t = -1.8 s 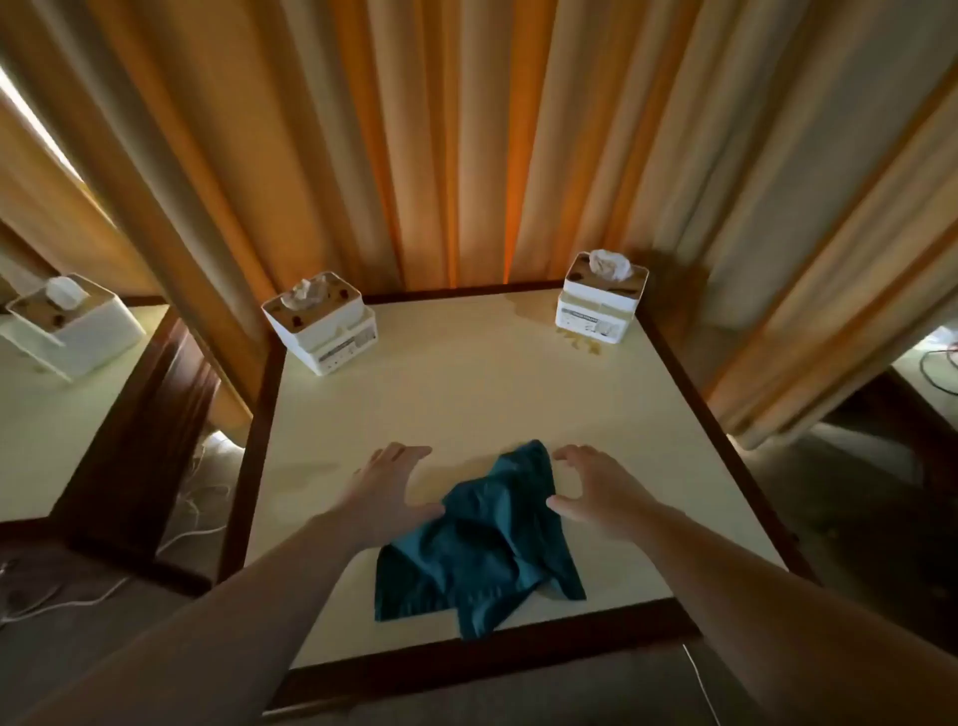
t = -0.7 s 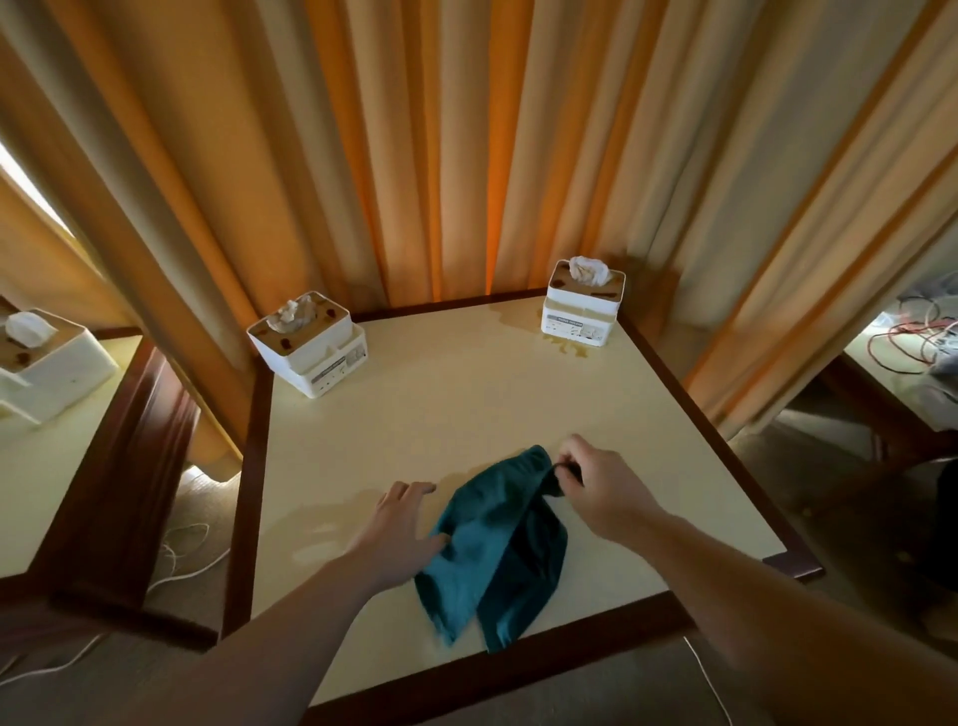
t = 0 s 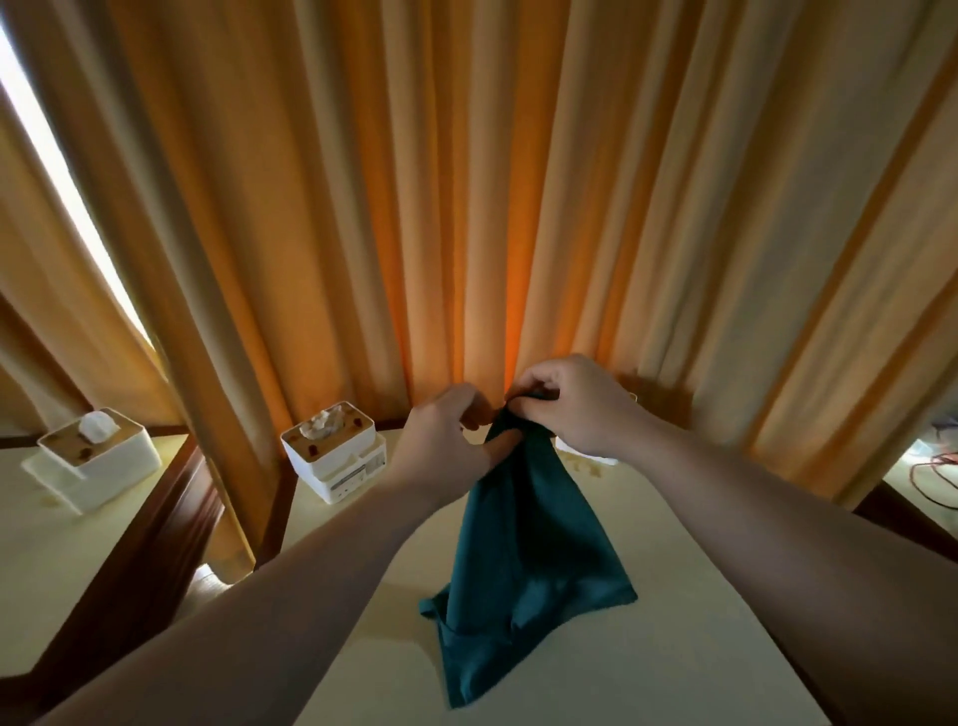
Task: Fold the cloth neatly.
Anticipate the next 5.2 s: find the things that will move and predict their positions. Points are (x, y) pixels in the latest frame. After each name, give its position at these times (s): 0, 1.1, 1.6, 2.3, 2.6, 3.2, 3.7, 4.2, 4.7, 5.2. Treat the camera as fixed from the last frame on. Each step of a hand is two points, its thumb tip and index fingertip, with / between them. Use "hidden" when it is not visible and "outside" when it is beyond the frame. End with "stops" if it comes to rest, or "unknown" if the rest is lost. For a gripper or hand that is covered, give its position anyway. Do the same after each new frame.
dark teal cloth: (521, 551) (533, 480) (471, 402) (481, 599) (504, 677) (503, 638) (480, 569) stops
left hand: (516, 436)/(487, 422) (367, 400)/(369, 403) (356, 321)/(352, 327) (374, 666)/(376, 663) outside (384, 679)/(389, 677) (390, 535)/(388, 536) (393, 536)/(388, 527) (423, 626)/(415, 582) (402, 636)/(375, 595)
right hand: (513, 403)/(506, 403) (581, 337)/(569, 330) (589, 309)/(588, 308) (624, 633)/(622, 630) outside (613, 612)/(605, 613) (548, 501)/(542, 503) (500, 531)/(502, 524) (442, 606)/(445, 568) (540, 579)/(553, 543)

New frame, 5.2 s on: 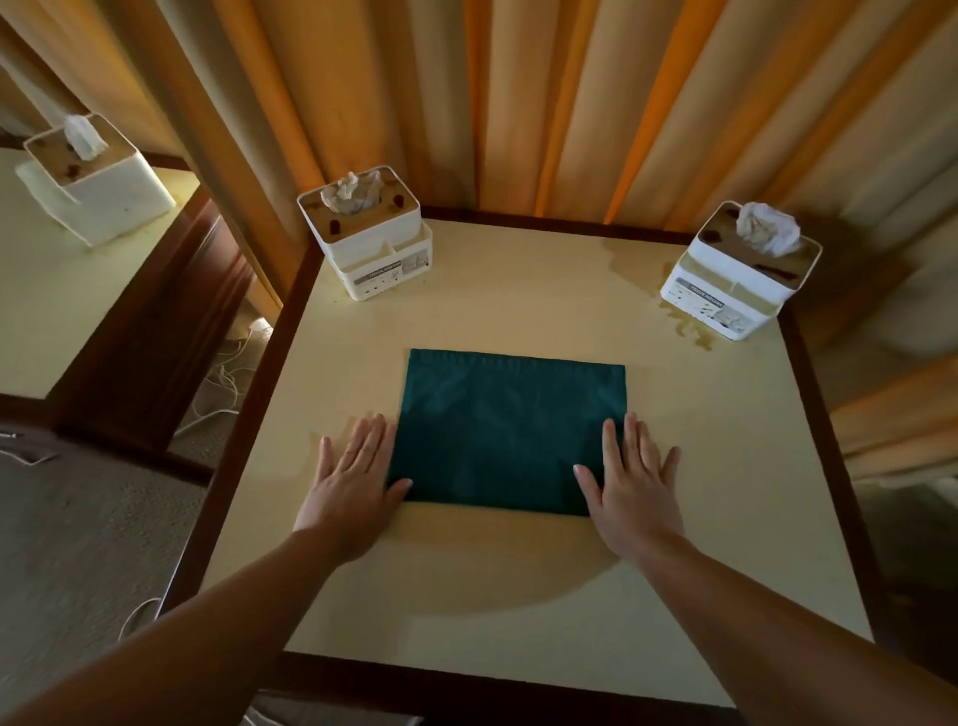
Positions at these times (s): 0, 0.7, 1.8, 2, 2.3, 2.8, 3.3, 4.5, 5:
dark teal cloth: (509, 431) (511, 442) (544, 437) (568, 436) (573, 431) (582, 431) (576, 433) (576, 433) (574, 444)
left hand: (407, 474)/(386, 420) (403, 480)/(391, 492) (445, 484)/(443, 478) (516, 496)/(515, 488) (611, 493)/(606, 482) (590, 486)/(601, 466) (533, 503)/(527, 484) (552, 400)/(544, 365) (544, 378)/(537, 363)
right hand: (586, 462)/(617, 420) (441, 395)/(425, 378) (498, 350)/(488, 362) (553, 348)/(535, 359) (608, 354)/(591, 364) (611, 410)/(601, 382) (587, 526)/(598, 461) (580, 404)/(598, 371) (597, 389)/(599, 375)

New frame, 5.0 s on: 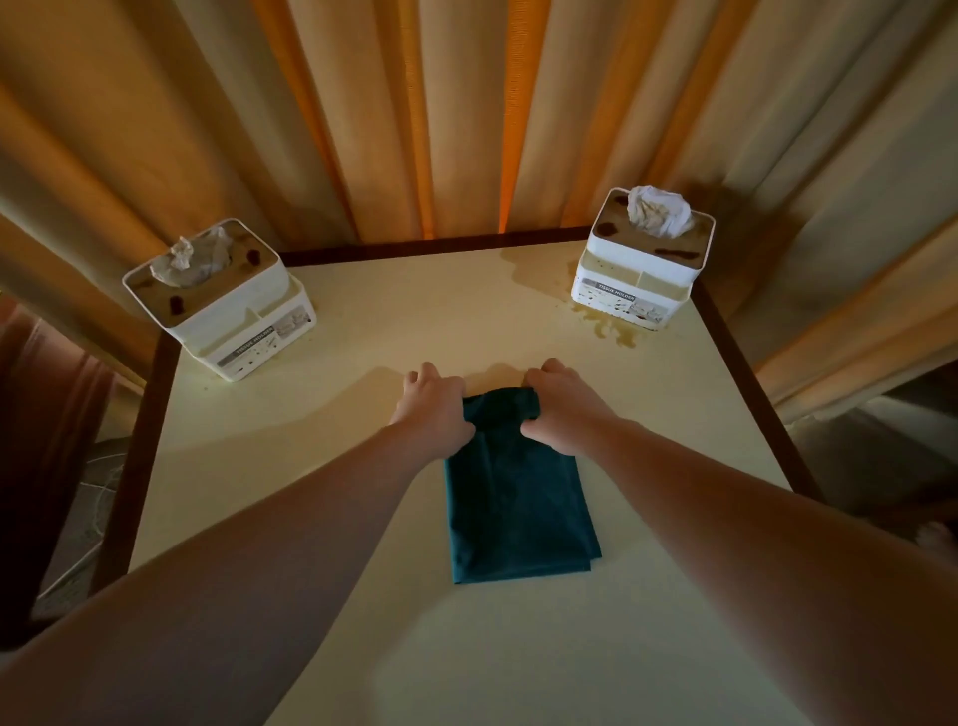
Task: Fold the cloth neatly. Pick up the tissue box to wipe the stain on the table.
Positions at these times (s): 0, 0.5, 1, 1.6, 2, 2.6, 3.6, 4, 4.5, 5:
dark teal cloth: (516, 486) (514, 520) stops
white tissue box with wooden lid: (641, 259) (641, 259) (641, 259) (641, 259) (641, 259) (641, 259) (601, 257) (497, 327) (469, 365) (467, 365)
left hand: (467, 422)/(457, 405) (464, 533)/(477, 515) (489, 564)/(483, 539) (495, 535)/(477, 465) (511, 497)/(490, 413) (586, 333)/(562, 251) (566, 301)/(550, 234) (468, 387)/(434, 316) (443, 435)/(404, 365) (435, 488)/(433, 473)
right hand: (526, 421)/(525, 404) (567, 530)/(561, 527) (544, 545)/(548, 525) (509, 521)/(529, 461) (541, 477)/(570, 424) (643, 327)/(704, 280) (618, 308)/(654, 239) (518, 378)/(543, 298) (495, 422)/(523, 336) (555, 485)/(565, 473)

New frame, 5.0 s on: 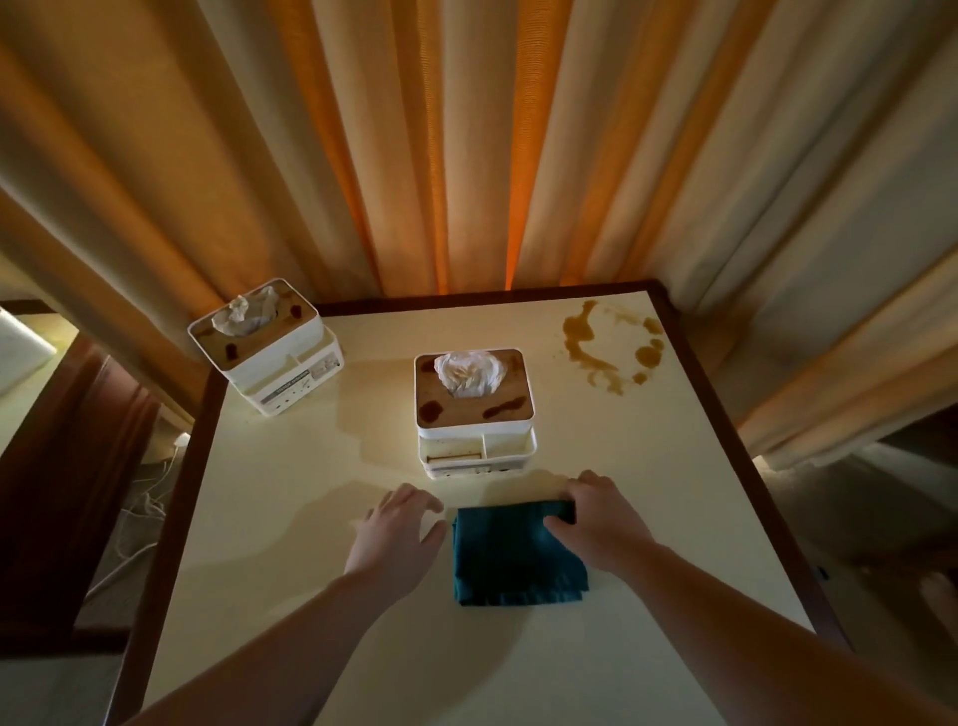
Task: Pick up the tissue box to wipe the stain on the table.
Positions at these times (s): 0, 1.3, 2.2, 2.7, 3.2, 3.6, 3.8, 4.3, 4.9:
dark teal cloth: (518, 554) (490, 580) (468, 573) (457, 571) (469, 582) (486, 581) (506, 541) (548, 440) (541, 405)
left hand: (443, 516)/(442, 503) (471, 569)/(484, 528) (443, 588)/(457, 554) (425, 593)/(440, 566) (404, 573)/(419, 553) (426, 534)/(427, 518) (447, 486)/(446, 476) (485, 385)/(509, 346) (467, 378)/(491, 361)
right hand: (548, 516)/(558, 507) (497, 581)/(483, 538) (467, 602)/(474, 544) (454, 589)/(466, 531) (473, 552)/(473, 533) (476, 551)/(497, 550) (498, 514)/(509, 499) (555, 409)/(558, 396) (546, 370)/(548, 363)

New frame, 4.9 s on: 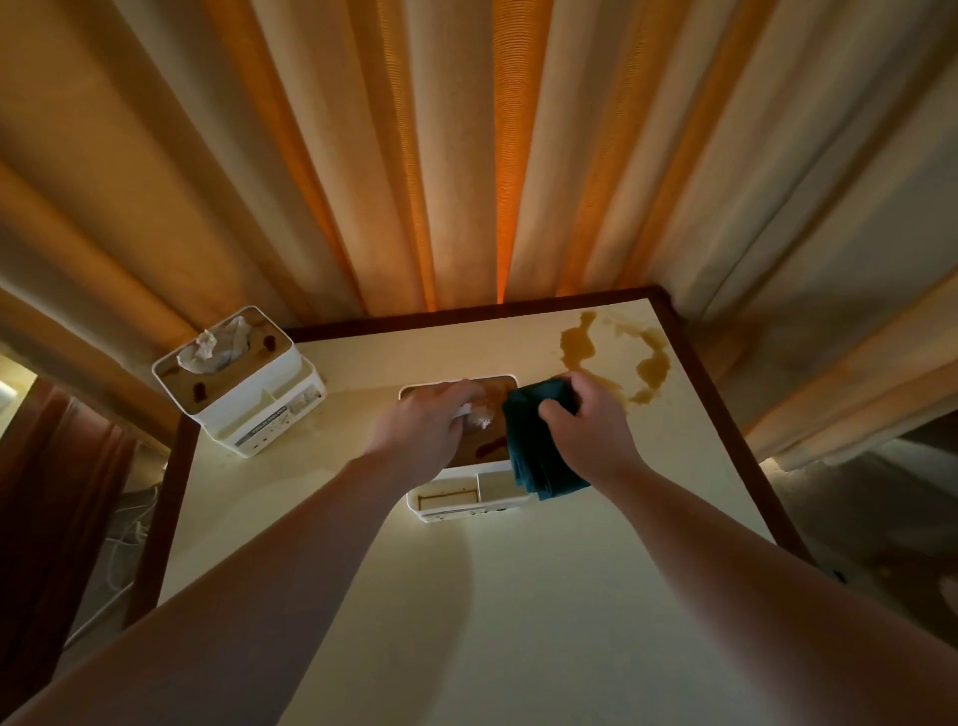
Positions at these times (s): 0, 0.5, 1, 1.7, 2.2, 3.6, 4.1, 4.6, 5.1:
dark teal cloth: (540, 439) (501, 412) (493, 413) (492, 415) (489, 404) (493, 440) (489, 417) (516, 444) (524, 428)
left hand: (457, 414)/(482, 394) (455, 427)/(462, 418) (454, 414)/(462, 413) (445, 411)/(456, 405) (447, 409)/(455, 405) (445, 407)/(457, 402) (444, 407)/(457, 403) (470, 407)/(479, 395) (477, 393)/(509, 372)
right hand: (544, 404)/(545, 397) (495, 399)/(515, 357) (495, 433)/(492, 400) (486, 431)/(497, 382) (484, 419)/(491, 371) (490, 451)/(503, 406) (486, 424)/(500, 380) (526, 439)/(524, 406) (509, 456)/(541, 390)

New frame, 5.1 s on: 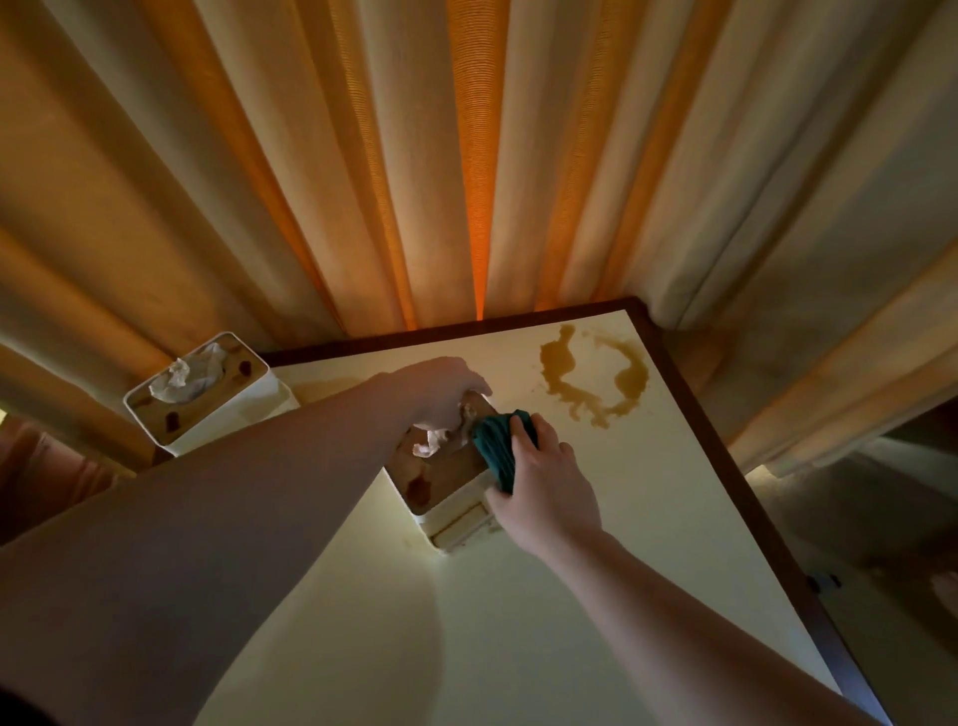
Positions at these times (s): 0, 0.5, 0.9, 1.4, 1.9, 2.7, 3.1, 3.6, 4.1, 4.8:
dark teal cloth: (501, 445) (493, 436) (487, 428) (486, 421) (484, 413) (493, 486) (488, 445) (485, 427) stops
left hand: (454, 412)/(486, 389) (451, 428)/(437, 405) (454, 430)/(441, 405) (452, 426)/(440, 402) (447, 427)/(441, 402) (461, 436)/(442, 402) (453, 430)/(441, 402) (448, 426)/(440, 402) stops
right hand: (487, 474)/(517, 406) (476, 459)/(500, 403) (474, 442)/(498, 394) (474, 435)/(495, 393) (475, 426)/(492, 385) (484, 512)/(495, 465) (483, 459)/(493, 417) (484, 440)/(491, 400) (485, 433)/(492, 393) (480, 440)/(495, 392)

